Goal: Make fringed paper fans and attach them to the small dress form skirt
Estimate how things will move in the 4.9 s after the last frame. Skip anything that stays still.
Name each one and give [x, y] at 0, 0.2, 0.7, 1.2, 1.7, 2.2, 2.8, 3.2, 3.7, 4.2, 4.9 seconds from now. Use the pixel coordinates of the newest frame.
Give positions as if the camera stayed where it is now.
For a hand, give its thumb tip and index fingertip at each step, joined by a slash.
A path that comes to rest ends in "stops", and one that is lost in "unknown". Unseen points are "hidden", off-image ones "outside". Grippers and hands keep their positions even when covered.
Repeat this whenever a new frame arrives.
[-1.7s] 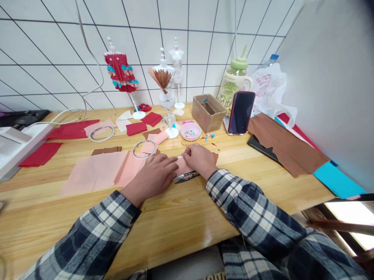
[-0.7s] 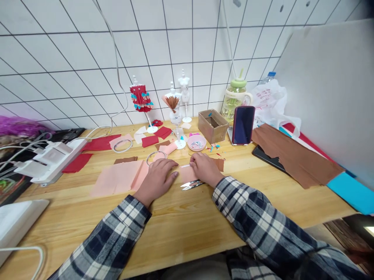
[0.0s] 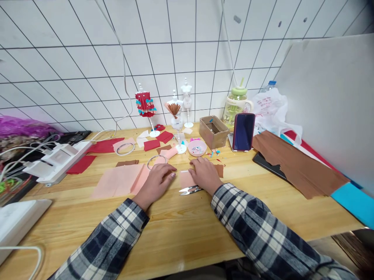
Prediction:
small pink paper square: [186, 180] [187, 178] [183, 177] [185, 178] [181, 182] [180, 183] [184, 184] [183, 187] [180, 188] stops
left hand: [175, 174]/[177, 172] [174, 174]/[177, 172] [178, 173]/[179, 175] [179, 176]/[178, 179] [180, 178]/[183, 179] [179, 179]/[181, 179] [179, 178]/[181, 179] [179, 177]/[179, 179] [176, 177]/[177, 181] [176, 177]/[179, 181] [179, 178]/[182, 182]
right hand: [191, 170]/[191, 168] [192, 170]/[193, 171] [188, 169]/[186, 165] [189, 167]/[188, 161] [181, 177]/[180, 177] [182, 177]/[182, 178] [182, 174]/[181, 175] [181, 175]/[180, 176] [179, 177]/[177, 177] [179, 177]/[177, 177] [180, 177]/[180, 178]

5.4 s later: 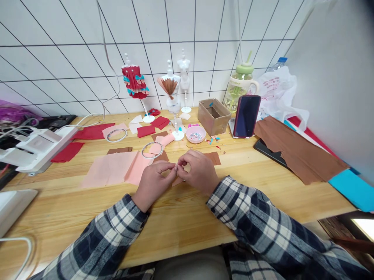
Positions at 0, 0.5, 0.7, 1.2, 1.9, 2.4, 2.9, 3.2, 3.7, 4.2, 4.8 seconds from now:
small pink paper square: [178, 178] [179, 180] [179, 179] [179, 179] [179, 173] [163, 169] [160, 170] [164, 171] [166, 172] [182, 182] [190, 179]
black thread snips: [191, 177] [191, 177] [191, 177] [191, 177] [191, 177] [191, 177] [191, 177] [191, 177] [204, 160] [225, 147] [225, 147]
white tape backing strip: hidden hidden hidden hidden [181, 158] [203, 133] [217, 113] hidden hidden hidden hidden
left hand: [177, 168]/[179, 169] [176, 168]/[178, 171] [176, 167]/[177, 170] [176, 168]/[177, 171] [172, 164]/[174, 167] [158, 158]/[159, 158] [164, 159]/[162, 157] [167, 158]/[167, 153] [162, 163]/[165, 162] [178, 171]/[177, 170] [174, 170]/[177, 164]
right hand: [179, 166]/[180, 168] [179, 168]/[180, 168] [178, 166]/[178, 166] [178, 167]/[179, 167] [184, 157]/[185, 158] [203, 134]/[204, 134] [220, 114]/[218, 113] [216, 130]/[212, 125] [199, 166]/[199, 165] [193, 157]/[190, 154] [194, 165]/[192, 157]

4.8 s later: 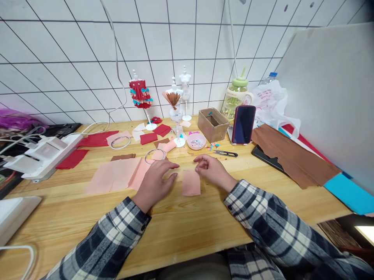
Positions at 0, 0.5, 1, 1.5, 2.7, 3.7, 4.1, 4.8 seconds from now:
small pink paper square: [191, 183] [191, 183] [191, 183] [191, 183] [191, 183] [191, 183] [191, 183] [198, 180]
small brown paper square: hidden [208, 165] [199, 155] [187, 158] [190, 162] [191, 163] [190, 164] [187, 157]
left hand: [178, 175]/[180, 170] [183, 189]/[192, 188] [184, 171]/[185, 171] [187, 163]/[182, 169] [187, 168]/[184, 170] [187, 169]/[182, 164] [183, 167]/[181, 159] [190, 169]/[186, 175]
right hand: [196, 170]/[194, 163] [211, 158]/[208, 154] [204, 155]/[209, 153] [194, 166]/[194, 159] [196, 170]/[197, 161] [197, 171]/[198, 159] [198, 165]/[201, 161] [195, 163]/[194, 157]

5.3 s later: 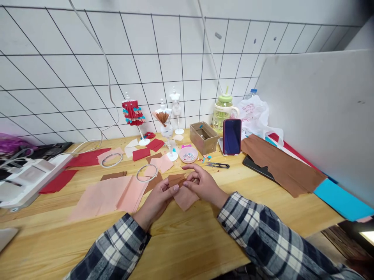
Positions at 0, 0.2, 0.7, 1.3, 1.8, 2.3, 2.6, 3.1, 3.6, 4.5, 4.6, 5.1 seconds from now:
small pink paper square: [186, 198] [187, 197] [184, 193] [180, 189] [180, 189] [177, 189] [177, 189] [175, 190] [176, 192] [176, 192] [176, 192] [176, 189]
small brown paper square: [176, 180] [173, 179] [171, 180] [165, 177] stops
black thread snips: [217, 165] [217, 165] [217, 165] [208, 166] [186, 177] [196, 172] [191, 173] [183, 182] stops
left hand: [179, 186]/[184, 176] [178, 183]/[180, 177] [178, 182]/[180, 175] [173, 180]/[172, 175] [174, 179]/[173, 174] [176, 180]/[175, 173] [176, 180]/[175, 172] [175, 180]/[173, 173] [178, 183]/[177, 172] [179, 183]/[177, 173] [177, 181]/[176, 173] [176, 180]/[175, 172]
right hand: [183, 184]/[182, 170] [183, 185]/[182, 170] [195, 174]/[193, 169] [214, 169]/[208, 166] [187, 182]/[185, 182] [195, 176]/[193, 177] [193, 177]/[187, 173] [181, 186]/[181, 188] [180, 188]/[181, 191] [181, 187]/[181, 191] stops

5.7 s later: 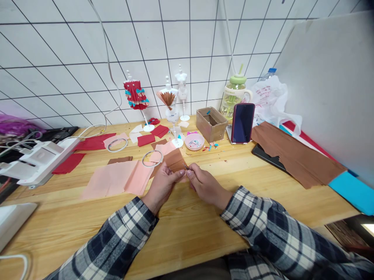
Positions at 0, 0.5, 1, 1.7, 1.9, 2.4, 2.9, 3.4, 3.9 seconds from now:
left hand: [187, 171]/[181, 158] [182, 167]/[182, 157] [184, 167]/[181, 157] [185, 169]/[181, 157] [186, 169]/[181, 157] [180, 165]/[178, 156] [181, 166]/[176, 154] [184, 167]/[177, 154] [185, 168]/[179, 158]

